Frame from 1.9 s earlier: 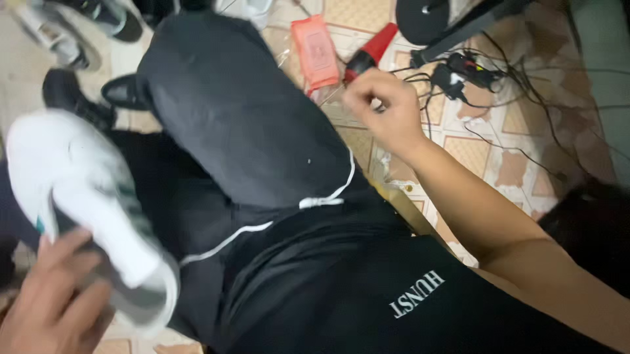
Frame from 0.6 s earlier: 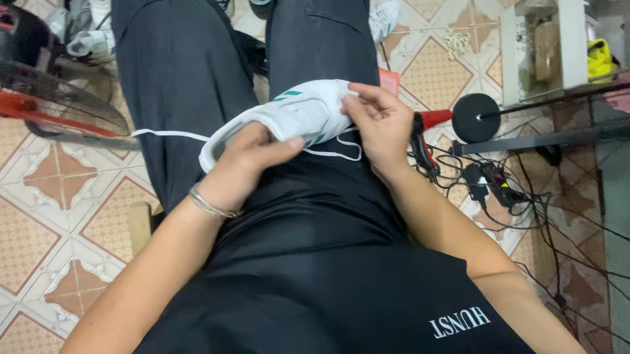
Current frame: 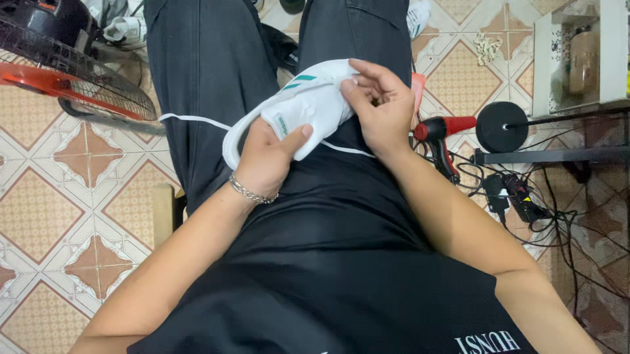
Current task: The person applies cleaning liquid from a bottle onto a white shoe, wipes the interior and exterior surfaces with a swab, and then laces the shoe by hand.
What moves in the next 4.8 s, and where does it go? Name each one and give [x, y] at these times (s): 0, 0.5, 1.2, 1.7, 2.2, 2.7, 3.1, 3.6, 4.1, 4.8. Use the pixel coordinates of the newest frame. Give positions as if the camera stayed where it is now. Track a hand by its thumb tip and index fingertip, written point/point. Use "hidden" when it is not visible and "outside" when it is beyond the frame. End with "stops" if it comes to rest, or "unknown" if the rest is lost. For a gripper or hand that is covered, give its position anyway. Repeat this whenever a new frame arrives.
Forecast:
white sneaker with green stripes: [297, 106] [297, 110] [308, 123] [290, 108] stops
white plastic bottle of cleaning liquid: hidden hidden hidden [200, 78] [217, 73] outside outside outside outside hidden
small white cotton swab: [352, 80] [372, 49] [403, 3] outside outside outside outside outside outside [393, 26]
left hand: [313, 124]/[308, 92] [320, 135]/[319, 94] [273, 176]/[298, 158] [181, 140]/[187, 137] [238, 90]/[231, 78] outside outside outside outside [198, 118]/[189, 98]
right hand: [344, 84]/[353, 62] [334, 90]/[336, 89] outside/[418, 4] outside outside outside outside outside outside [390, 31]/[394, 20]

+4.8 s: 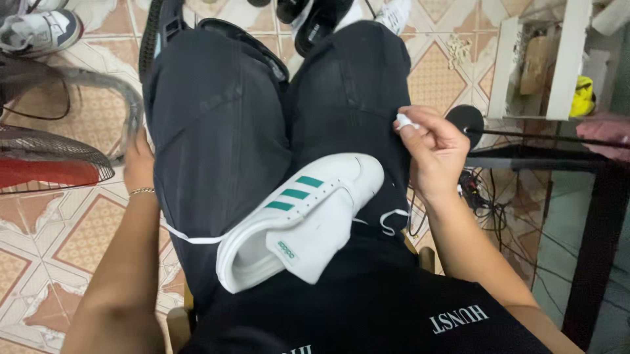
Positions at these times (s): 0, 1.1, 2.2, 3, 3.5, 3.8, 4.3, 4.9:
white sneaker with green stripes: [300, 218] [314, 220] [308, 211] [299, 210] [300, 219] [305, 224] [298, 212] [315, 238]
small white cotton swab: [406, 122] [371, 181] hidden hidden hidden hidden hidden [318, 311]
left hand: [159, 150]/[141, 127] [342, 260]/[333, 230] [319, 271]/[327, 202] [323, 267]/[336, 204] [325, 266]/[336, 215] [328, 268]/[340, 231] [326, 263]/[336, 224] [294, 248]/[350, 237]
right hand: [402, 126]/[406, 117] [364, 187]/[371, 169] [359, 217]/[358, 217] [317, 281]/[317, 281] [339, 240]/[342, 240] [351, 228]/[352, 229] [327, 271]/[329, 272] [318, 313]/[321, 304]

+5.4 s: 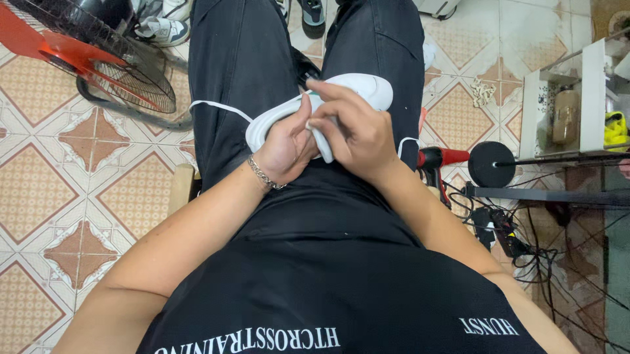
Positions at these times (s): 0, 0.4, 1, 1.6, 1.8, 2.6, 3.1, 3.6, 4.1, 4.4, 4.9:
left hand: [305, 94]/[349, 104] [293, 82]/[338, 87] [291, 81]/[333, 85] [289, 75]/[331, 82] [288, 77]/[331, 84] [316, 125]/[347, 97] [310, 139]/[338, 106] [311, 141]/[326, 125] [312, 128]/[338, 97] [306, 120]/[336, 92] [317, 152]/[336, 103]
right hand: [311, 118]/[314, 121] [339, 92]/[339, 98] [345, 104]/[344, 111] [336, 124]/[338, 127] [362, 102]/[364, 103] [359, 101]/[362, 105] [373, 89]/[374, 92] [363, 94]/[366, 98] [368, 109]/[373, 112] [362, 110]/[364, 115] [383, 88]/[383, 92]

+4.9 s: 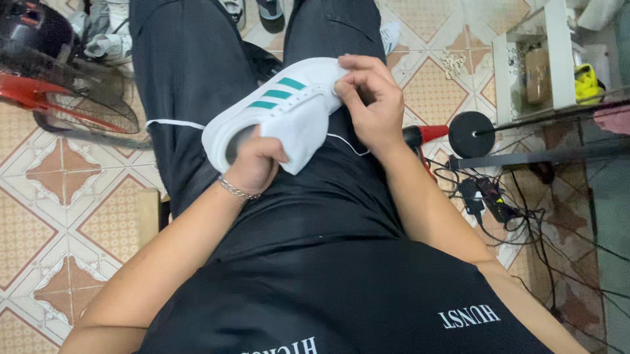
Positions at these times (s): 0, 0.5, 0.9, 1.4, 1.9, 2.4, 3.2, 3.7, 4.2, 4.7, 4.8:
white sneaker with green stripes: [281, 110] [279, 107] [280, 108] [277, 106] [279, 106] [277, 110] [278, 115] [279, 124] [285, 117] [279, 124] [280, 124]
left hand: [284, 157]/[296, 102] [304, 161]/[315, 112] [305, 165]/[322, 111] [302, 163]/[318, 109] [302, 165]/[315, 131] [303, 169]/[313, 125] [308, 168]/[323, 134] [316, 173]/[313, 159] [317, 170]/[318, 143] [320, 163]/[324, 156] [320, 161]/[324, 151]
right hand: [340, 81]/[341, 85] [321, 90]/[321, 93] [309, 101]/[308, 105] [324, 87]/[320, 97] [353, 66]/[352, 71] [334, 62]/[334, 67] [345, 69]/[345, 72] [316, 96]/[319, 100] [345, 99]/[351, 107] [301, 110]/[309, 115] [314, 123]/[323, 127]

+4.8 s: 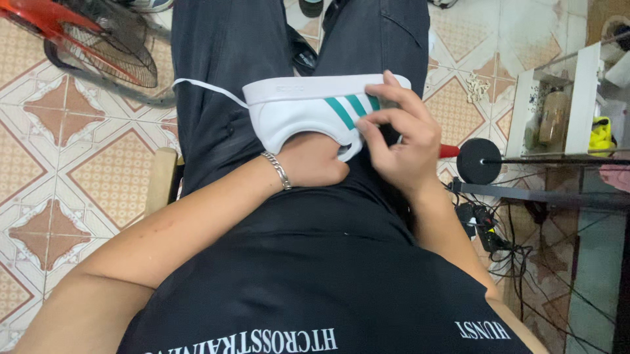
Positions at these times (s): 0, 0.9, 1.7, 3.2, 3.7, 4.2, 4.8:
white sneaker with green stripes: [315, 110] [345, 35] [337, 51] [347, 60] [325, 73] [338, 82] [341, 85]
small white cotton swab: [397, 98] [407, 87] hidden hidden hidden hidden hidden
left hand: [349, 156]/[350, 147] [341, 122]/[318, 102] [352, 89]/[339, 59] [368, 112]/[360, 95] [370, 100]/[374, 95] [378, 112]/[381, 96] [374, 113]/[380, 98]
right hand: [357, 116]/[364, 122] [416, 73]/[409, 90] outside/[374, 7] [413, 9]/[408, 25] [376, 67]/[376, 78] [388, 88]/[392, 95] [391, 99]/[395, 107]

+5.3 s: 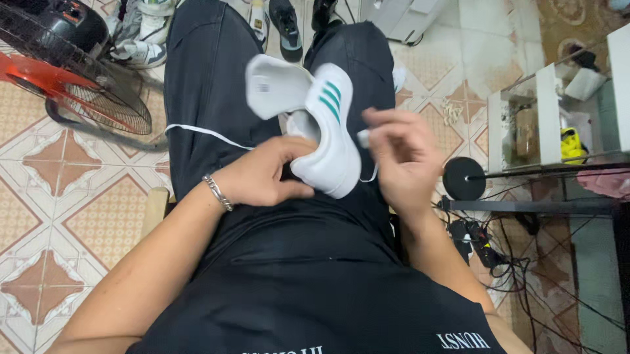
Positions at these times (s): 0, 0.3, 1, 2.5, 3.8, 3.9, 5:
white sneaker with green stripes: [320, 128] [314, 131] [311, 135] [329, 140] [339, 141] [339, 146] [320, 126]
small white cotton swab: [364, 138] hidden hidden hidden [333, 136] hidden hidden
left hand: [318, 191]/[328, 171] [326, 194]/[330, 162] [323, 196]/[329, 162] [320, 199]/[324, 164] [337, 209]/[345, 141] [334, 211]/[347, 141] [346, 141]/[331, 120]
right hand: [373, 126]/[370, 134] [328, 152]/[330, 156] [334, 149]/[335, 159] [334, 132]/[337, 135] [338, 128]/[340, 141] [355, 111]/[357, 119] [365, 124]/[367, 124]

